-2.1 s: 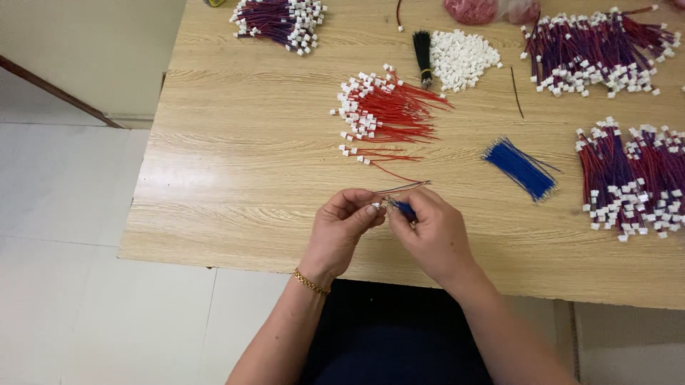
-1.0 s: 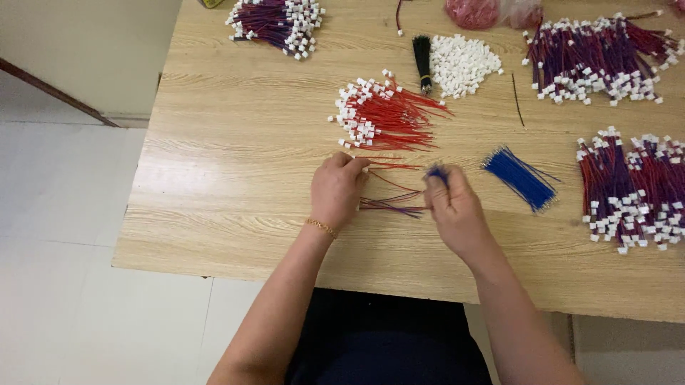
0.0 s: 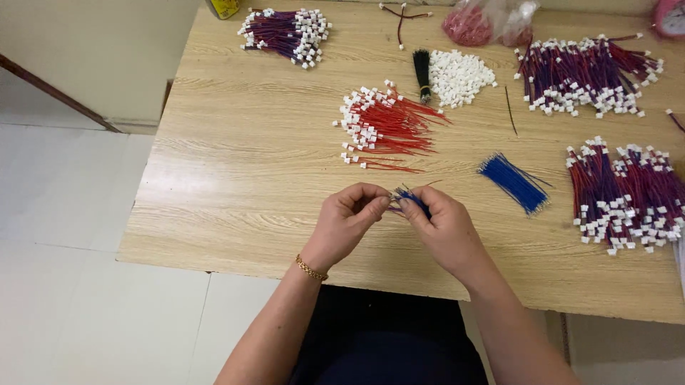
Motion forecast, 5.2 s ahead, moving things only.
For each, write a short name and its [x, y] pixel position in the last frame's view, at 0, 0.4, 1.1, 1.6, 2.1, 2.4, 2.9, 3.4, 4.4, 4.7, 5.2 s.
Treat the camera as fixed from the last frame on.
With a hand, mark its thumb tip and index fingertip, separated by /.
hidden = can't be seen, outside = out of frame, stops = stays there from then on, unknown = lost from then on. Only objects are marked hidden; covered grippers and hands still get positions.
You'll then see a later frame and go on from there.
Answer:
small bunch of blue wires: [413, 201] [409, 202] [418, 203] [412, 206] [412, 205] [405, 208] [433, 178] [422, 178] [409, 197] [411, 199] [403, 202]
red wire with white connector: [416, 189] [416, 190] [420, 190] [390, 203] [391, 203] [402, 195] [397, 194] [393, 193] hidden hidden hidden
red wire with white connector: [393, 168] [393, 168] [393, 168] [393, 168] [393, 168] [393, 168] [393, 168] [390, 167] [410, 180] [423, 179] [383, 202]
left hand: [386, 201]/[387, 197] [383, 199]/[386, 197] [382, 202]/[383, 195] [375, 200]/[381, 199] [376, 201]/[381, 199] [380, 203]/[384, 200] [372, 191]/[372, 191] [368, 167]/[366, 164] [380, 196]/[381, 196] [380, 201]/[384, 195] [373, 204]/[377, 191]
right hand: [403, 200]/[400, 204] [402, 202]/[400, 216] [400, 205]/[403, 204] [397, 209]/[399, 205] [395, 209]/[400, 207] [391, 209]/[395, 207] [424, 175]/[415, 176] [416, 178]/[413, 188] [391, 200]/[393, 197] [397, 200]/[399, 195] [394, 206]/[395, 201]

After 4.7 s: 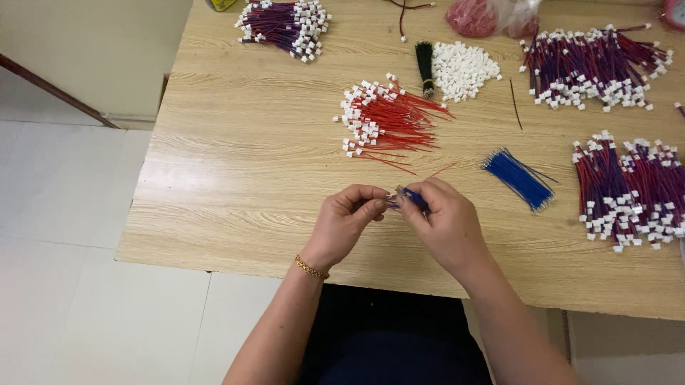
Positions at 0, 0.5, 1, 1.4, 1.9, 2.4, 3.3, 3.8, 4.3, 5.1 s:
small bunch of blue wires: [415, 199] [407, 202] [405, 201] [406, 197] [438, 158] [430, 156] [412, 193] [416, 195] [412, 198] [399, 190]
red wire with white connector: [427, 179] [385, 202] [388, 200] [387, 196] [399, 191] [395, 188] hidden hidden hidden hidden
red wire with white connector: [386, 163] [386, 163] [386, 163] [386, 163] [386, 163] [388, 157] [393, 191] [390, 194] [389, 196] [385, 190]
left hand: [383, 201]/[386, 194] [376, 204]/[380, 190] [380, 204]/[380, 189] [380, 201]/[380, 187] [364, 195]/[365, 183] [363, 154]/[364, 150] [391, 192]/[392, 186] [381, 192]/[384, 190] [378, 187]/[386, 188] [382, 185]/[384, 189]
right hand: [400, 200]/[402, 195] [398, 206]/[398, 200] [395, 203]/[399, 203] [391, 197]/[398, 198] [428, 153]/[424, 163] [429, 161]/[427, 172] [402, 192]/[401, 199] [400, 197]/[401, 194] [399, 201]/[401, 197] [390, 191]/[394, 192]

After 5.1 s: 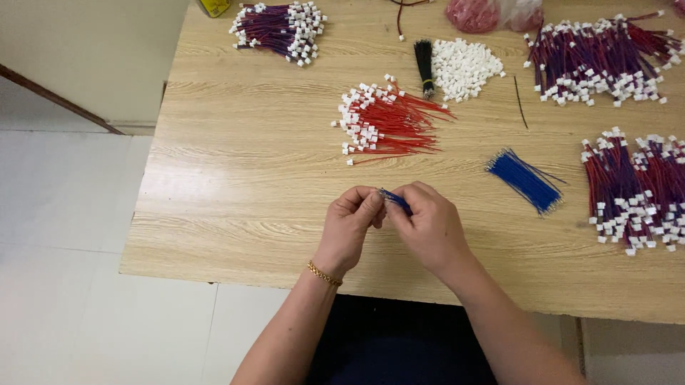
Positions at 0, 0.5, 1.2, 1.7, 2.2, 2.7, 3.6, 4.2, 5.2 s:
small bunch of blue wires: [397, 200] [428, 166] [405, 193] [407, 202] [403, 201] [404, 203] [393, 196] [431, 164] [411, 190]
red wire with white connector: [379, 158] [379, 158] [391, 191] [417, 180] [385, 202] [381, 201] [380, 195] [389, 191] hidden
left hand: [380, 194]/[383, 197] [353, 172]/[347, 161] [378, 197]/[377, 189] [379, 199]/[382, 197] [375, 201]/[380, 193] [372, 203]/[377, 190] [375, 199]/[378, 190] [349, 161]/[346, 148] [346, 159]/[343, 158]
right hand: [388, 202]/[392, 202] [423, 169]/[418, 176] [399, 191]/[399, 201] [390, 210]/[392, 204] [395, 205]/[397, 197] [391, 204]/[393, 201] [386, 200]/[391, 196] [426, 165]/[417, 170] [405, 189]/[401, 190]

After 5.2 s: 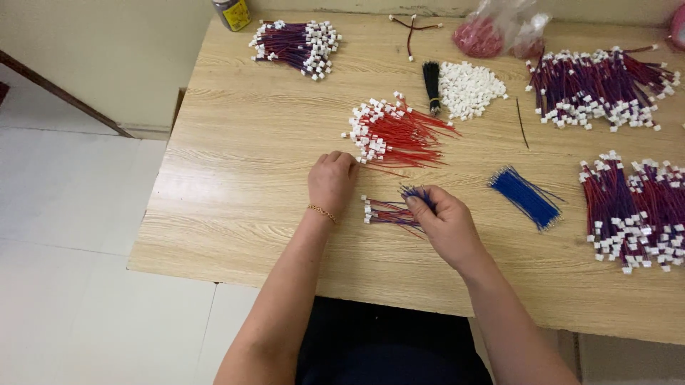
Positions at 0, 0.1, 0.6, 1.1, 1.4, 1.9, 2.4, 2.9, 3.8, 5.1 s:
small bunch of blue wires: [420, 198] [420, 200] [422, 208] [420, 215] [421, 215] [424, 210] [421, 212] [449, 178] [431, 191] [419, 211]
red wire with white connector: [383, 171] [384, 171] [398, 197] [398, 206] [396, 206] [398, 206] [401, 205] [405, 202] hidden hidden
red wire with white connector: hidden hidden hidden hidden hidden hidden hidden hidden [400, 170] [398, 206]
left hand: [355, 168]/[353, 167] [355, 170]/[353, 165] [380, 200]/[379, 188] [386, 205]/[385, 195] [389, 208]/[388, 199] [391, 210]/[389, 199] [395, 209]/[391, 200] [375, 197]/[375, 187] [377, 178]/[377, 170] [387, 207]/[392, 199]
right hand: [414, 197]/[410, 198] [411, 199]/[409, 199] [405, 208]/[408, 200] [404, 215]/[406, 210] [406, 214]/[409, 212] [407, 211]/[411, 211] [406, 210]/[409, 210] [437, 174]/[431, 181] [419, 188]/[417, 193] [406, 212]/[410, 211]

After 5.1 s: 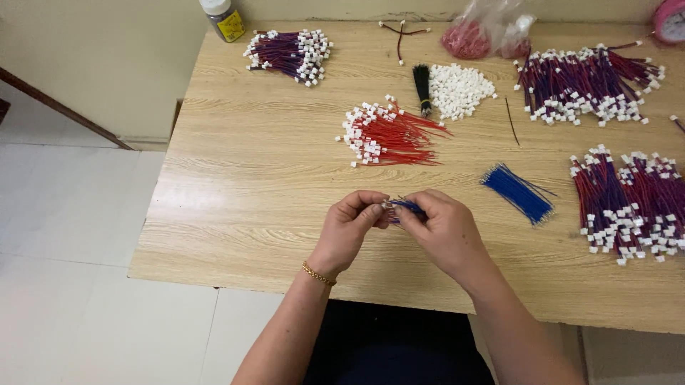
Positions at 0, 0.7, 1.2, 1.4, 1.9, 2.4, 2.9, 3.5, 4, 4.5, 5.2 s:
small bunch of blue wires: [411, 209] [413, 207] [400, 197] [431, 175] [420, 187] [417, 204] [421, 206] [415, 208] [412, 204] [411, 203] [409, 214]
red wire with white connector: [382, 164] [382, 164] [382, 164] [382, 164] [383, 166] [396, 195] [392, 202] [389, 203] [392, 201] [391, 199] [388, 210]
left hand: [381, 207]/[386, 199] [385, 208]/[388, 200] [379, 204]/[384, 195] [371, 200]/[373, 194] [358, 169]/[357, 165] [382, 199]/[385, 193] [376, 199]/[379, 198] [379, 197]/[386, 199] [381, 197]/[386, 197] [381, 196]/[386, 195] [377, 206]/[384, 202]
right hand: [399, 210]/[403, 209] [399, 208]/[402, 211] [390, 195]/[396, 201] [419, 176]/[419, 186] [411, 186]/[408, 193] [402, 203]/[397, 199] [403, 205]/[404, 203] [396, 209]/[401, 209] [398, 203]/[404, 206] [399, 204]/[406, 206] [396, 214]/[403, 216]

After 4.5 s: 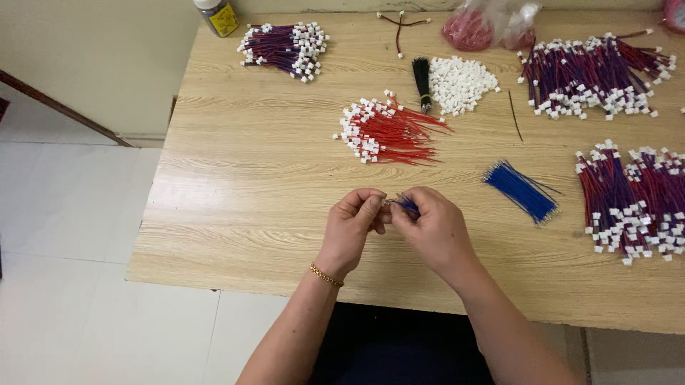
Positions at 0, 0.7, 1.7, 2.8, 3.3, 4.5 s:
small bunch of blue wires: [408, 205] [406, 217] [439, 198] [407, 191] [404, 203] [397, 208]
red wire with white connector: hidden hidden hidden [392, 172] [383, 203] [383, 208]
left hand: [377, 197]/[383, 196] [373, 208]/[381, 204] [363, 209]/[367, 201] [366, 188]/[367, 180] [371, 204]/[375, 203] [375, 210]/[381, 204]
right hand: [396, 207]/[403, 208] [393, 218]/[400, 219] [426, 195]/[420, 202] [395, 190]/[395, 194] [385, 206]/[385, 206] [383, 216]/[387, 215]

